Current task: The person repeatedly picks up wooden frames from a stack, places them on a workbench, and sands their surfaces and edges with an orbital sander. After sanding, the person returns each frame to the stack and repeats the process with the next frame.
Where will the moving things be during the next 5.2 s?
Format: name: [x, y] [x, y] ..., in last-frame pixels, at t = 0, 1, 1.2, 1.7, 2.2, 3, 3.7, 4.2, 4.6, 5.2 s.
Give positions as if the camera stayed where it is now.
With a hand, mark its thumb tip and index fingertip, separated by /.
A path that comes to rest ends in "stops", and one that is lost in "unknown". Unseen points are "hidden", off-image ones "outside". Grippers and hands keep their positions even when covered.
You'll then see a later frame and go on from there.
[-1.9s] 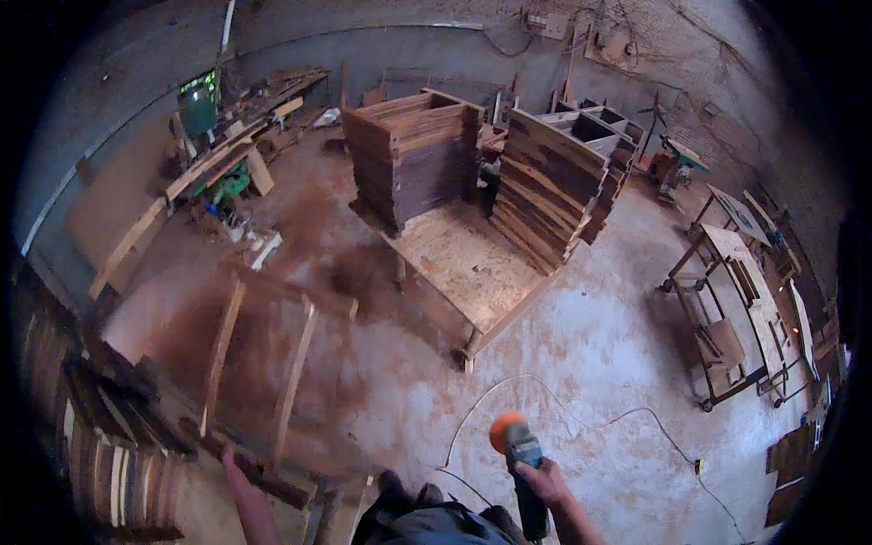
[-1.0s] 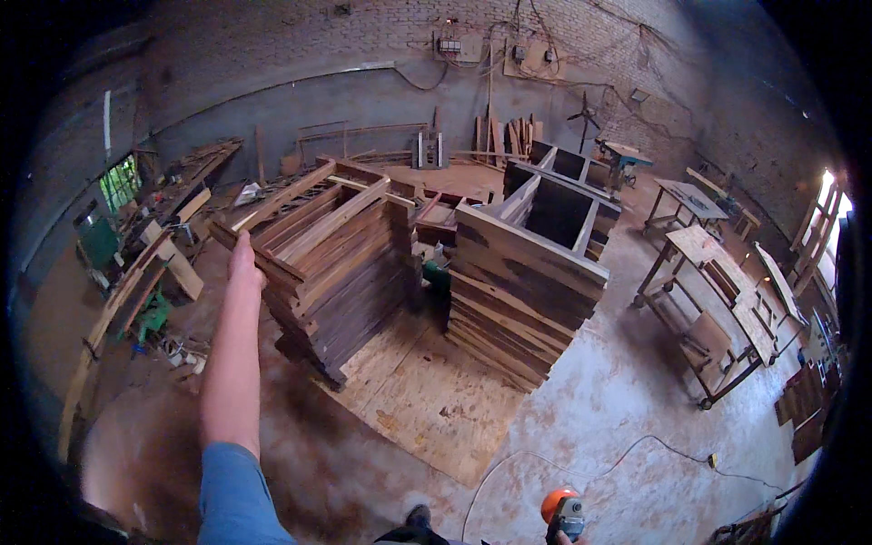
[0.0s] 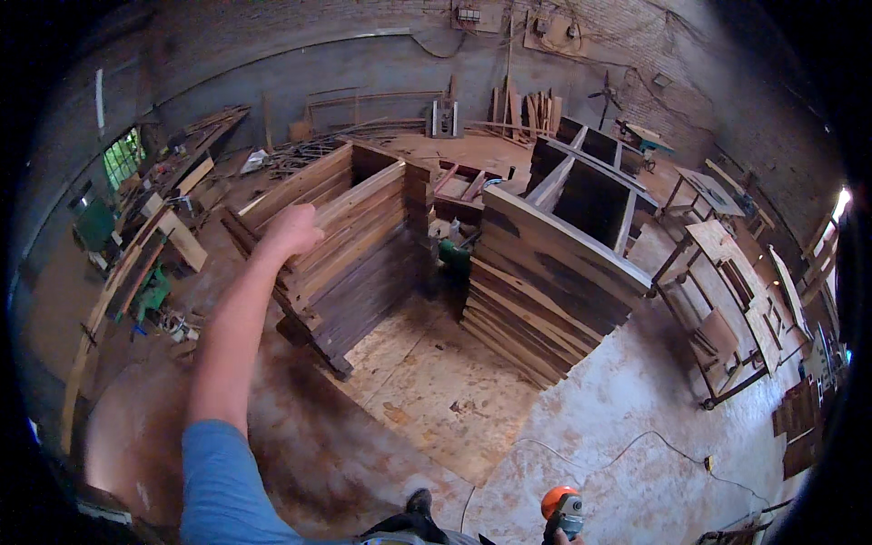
power sander with orange pad: [565, 514] [562, 525] [564, 525] [570, 529] outside outside outside outside outside outside
wooden frame with two crossbars: [327, 195] [326, 196] [329, 196] [290, 210] [290, 210] [290, 210] [290, 210] [290, 210] hidden hidden
left hand: [320, 237]/[308, 220] [315, 236]/[305, 221] [317, 234]/[309, 221] [286, 244]/[269, 215] outside unknown
right hand: [560, 530]/[556, 530] [560, 538]/[553, 543] [558, 540]/[555, 541] outside outside outside outside outside outside outside

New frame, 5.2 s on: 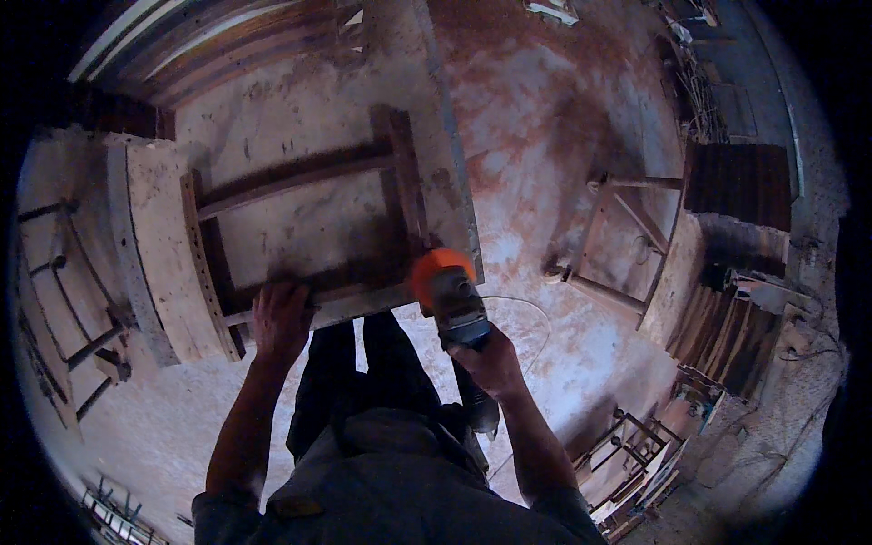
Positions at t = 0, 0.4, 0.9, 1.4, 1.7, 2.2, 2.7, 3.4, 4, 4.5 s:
power sander with orange pad: [462, 324] [463, 329] [464, 248] [466, 207] [457, 201] [285, 239] [266, 232] [276, 309] [245, 256] [276, 343]
left hand: [308, 310]/[304, 288] [310, 310]/[306, 289] [252, 318]/[232, 294] [243, 338]/[238, 328] [245, 340]/[238, 325] [263, 352]/[244, 339] [268, 357]/[243, 337] [276, 380]/[261, 368] [267, 382]/[256, 369] [259, 386]/[250, 373]
right hand: [448, 348]/[464, 331] [451, 352]/[468, 337] [451, 269]/[456, 259] [450, 217]/[456, 215] [448, 218]/[453, 217] [274, 269]/[298, 251] [248, 256]/[277, 246] [282, 339]/[288, 301] [236, 283]/[257, 257] [275, 374]/[285, 336]

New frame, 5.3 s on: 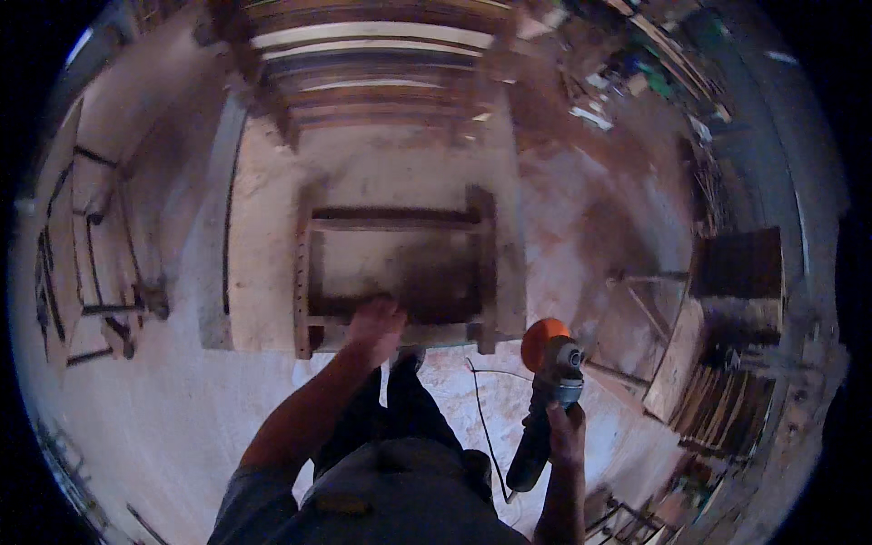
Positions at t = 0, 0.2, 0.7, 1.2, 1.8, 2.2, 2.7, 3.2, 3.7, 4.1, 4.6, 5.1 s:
power sander with orange pad: [555, 386] [561, 407] [552, 401] [519, 378] [515, 357] [511, 285] [518, 255] [495, 251] [351, 248] [355, 239] [369, 278] [374, 343]
dark wooden frame with two crossbars: [395, 272] [398, 264] [397, 255] [386, 261] [396, 261] [397, 261] [396, 266] [385, 261] stops
left hand: [394, 332]/[393, 315] [383, 315]/[377, 295] [368, 223]/[378, 200] [373, 232]/[379, 211] [373, 337]/[372, 299] [319, 342]/[305, 312] [308, 356]/[284, 328] [319, 360]/[294, 337] [328, 366]/[309, 348] [332, 367]/[309, 348] [326, 379]/[306, 357] [302, 394]/[289, 379]
right hand: [551, 401]/[543, 395] [556, 412]/[545, 409] [547, 415]/[539, 409] [511, 392]/[512, 380] [502, 368]/[510, 365] [502, 297]/[499, 298] [507, 259]/[506, 265] [486, 262]/[487, 263] [340, 265]/[356, 263] [340, 253]/[360, 257] [360, 302]/[376, 292] [369, 369]/[382, 345]

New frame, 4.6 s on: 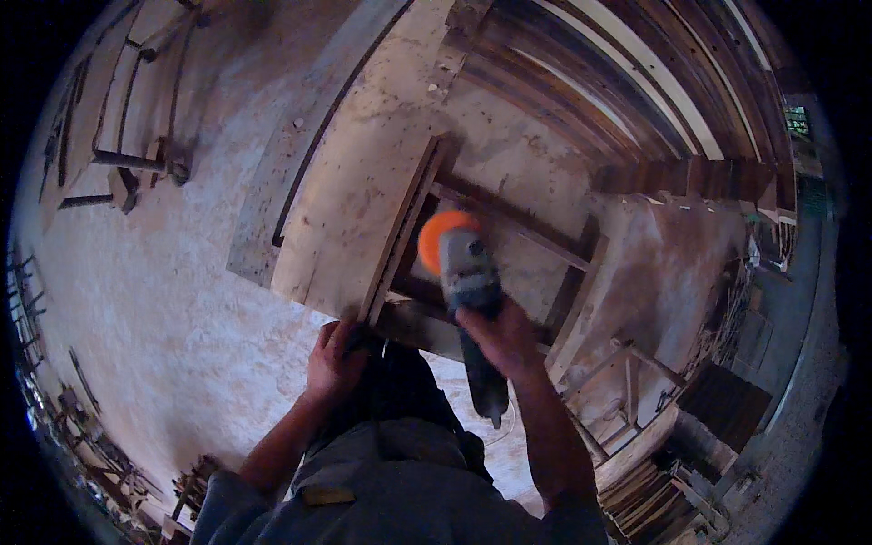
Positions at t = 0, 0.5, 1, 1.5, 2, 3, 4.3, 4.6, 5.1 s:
power sander with orange pad: [471, 286] [439, 347] [499, 355] [539, 455] [528, 462] [537, 518] [564, 512] [560, 508] [539, 507]
dark wooden frame with two crossbars: [484, 270] [487, 269] [487, 269] [486, 257] [488, 282] [756, 414] [741, 438] stops
left hand: [360, 349]/[348, 318] [323, 349]/[314, 327] [340, 288]/[337, 265] [376, 234]/[362, 214] [368, 231]/[361, 239] [773, 398]/[767, 388] [739, 434]/[744, 427] [738, 435]/[742, 430] [739, 451]/[747, 446]
right hand: [456, 312]/[467, 299] [426, 374]/[442, 348] [483, 372]/[490, 357] [534, 461]/[524, 455] [527, 468]/[512, 461] [539, 522]/[527, 513] [569, 518]/[557, 507] [561, 512]/[552, 505] [536, 510]/[528, 501]

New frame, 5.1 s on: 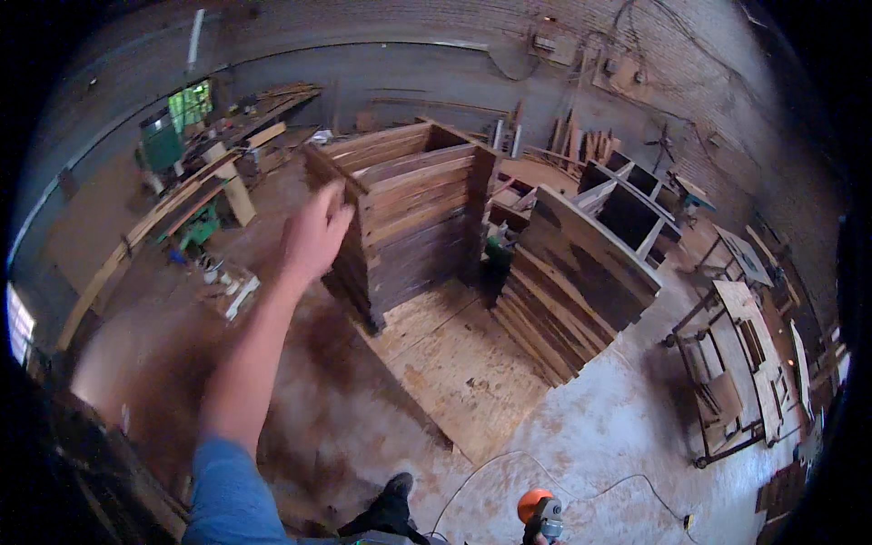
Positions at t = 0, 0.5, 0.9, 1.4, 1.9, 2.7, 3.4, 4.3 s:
power sander with orange pad: [544, 518] [491, 531] outside outside outside outside outside outside
left hand: [342, 214]/[334, 190] [200, 542]/[183, 528] unknown
right hand: [538, 534]/[530, 535] [477, 532]/[476, 529] outside outside outside outside outside outside

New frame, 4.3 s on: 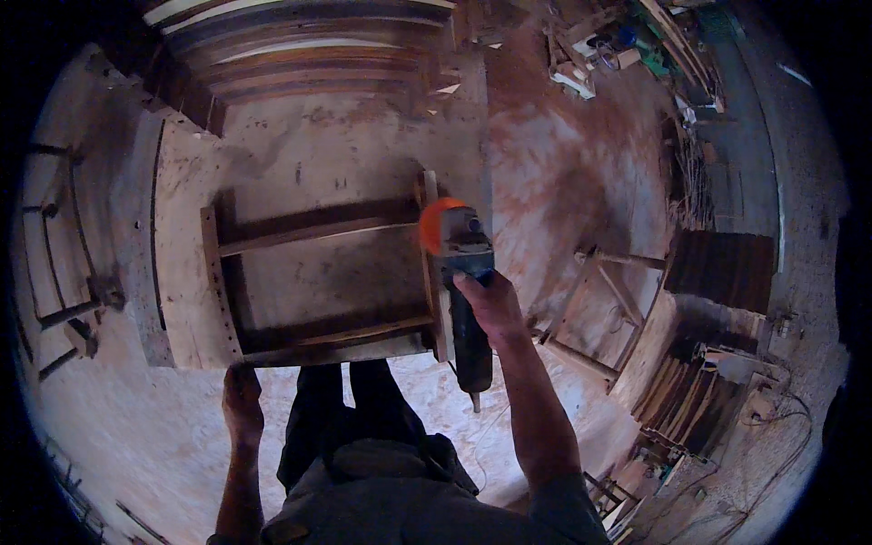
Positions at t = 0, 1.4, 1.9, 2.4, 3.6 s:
power sander with orange pad: [466, 262] [273, 280] [283, 335] [273, 286] [316, 383]
left hand: [248, 374]/[249, 369] [267, 387]/[269, 377] [271, 398]/[274, 389] [270, 408]/[272, 397] [246, 413]/[243, 403]
right hand: [454, 277]/[460, 274] [260, 305]/[283, 293] [283, 364]/[295, 328] [266, 321]/[284, 294] [317, 415]/[323, 377]

